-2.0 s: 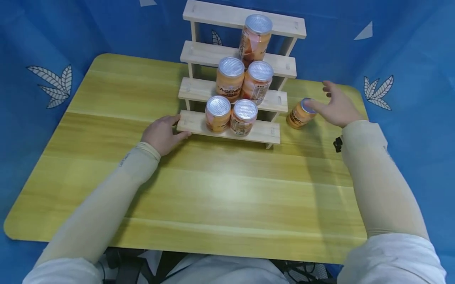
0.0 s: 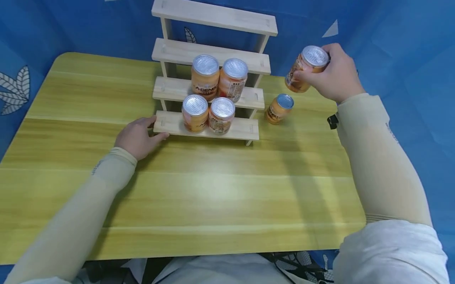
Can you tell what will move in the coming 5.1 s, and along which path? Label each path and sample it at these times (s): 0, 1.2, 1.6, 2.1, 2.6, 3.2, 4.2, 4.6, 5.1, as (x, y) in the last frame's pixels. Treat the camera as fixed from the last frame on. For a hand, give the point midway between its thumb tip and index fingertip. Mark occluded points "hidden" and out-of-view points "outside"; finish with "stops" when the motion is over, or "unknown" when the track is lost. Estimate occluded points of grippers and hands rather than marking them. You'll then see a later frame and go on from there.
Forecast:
orange drink can: (306, 69) (300, 112) (304, 109) stops
orange drink can: (232, 79) (232, 79) (232, 79) (232, 79) (232, 78) (283, 94) (280, 126) stops
right hand: (309, 63) (301, 111) (310, 96) (249, 73) (230, 78) (281, 86) (278, 123) (262, 91) (206, 73)

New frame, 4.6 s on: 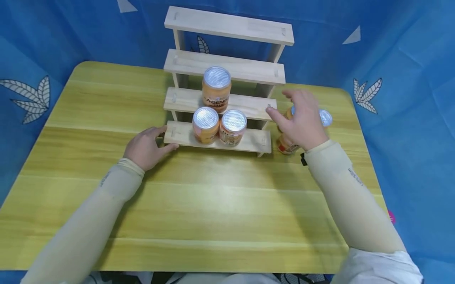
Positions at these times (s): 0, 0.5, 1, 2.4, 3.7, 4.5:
orange drink can: (216, 88) (216, 87) (225, 82) (322, 148) stops
orange drink can: (232, 128) (232, 128) (232, 128) (232, 128) (232, 129) (296, 153)
right hand: (275, 102) (217, 84) (225, 77) (324, 145) (232, 127) (293, 149)

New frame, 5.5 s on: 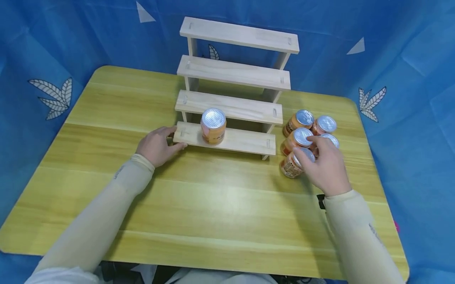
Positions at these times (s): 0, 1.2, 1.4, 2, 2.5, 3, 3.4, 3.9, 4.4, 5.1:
orange drink can: (213, 126) (225, 128) (251, 135) (349, 162) (324, 171) (322, 170) (322, 170) (319, 177) stops
right hand: (299, 146) (223, 129) (249, 134) (349, 158) (324, 169) (322, 168) (325, 163) (316, 136) (293, 94) (285, 91)

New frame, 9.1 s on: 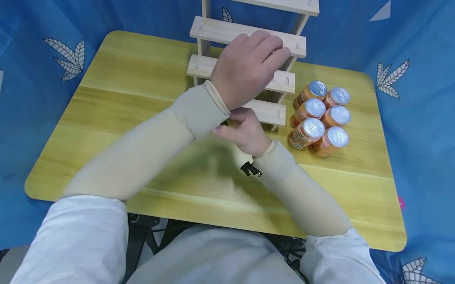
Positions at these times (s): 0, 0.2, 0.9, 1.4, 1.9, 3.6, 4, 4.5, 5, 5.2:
left hand: (279, 54) (271, 44) (262, 50) (244, 45) unknown
right hand: (213, 127) (208, 129) (207, 136) (205, 139) (261, 71) (251, 86) (254, 84) (254, 77) (221, 120) (201, 142)

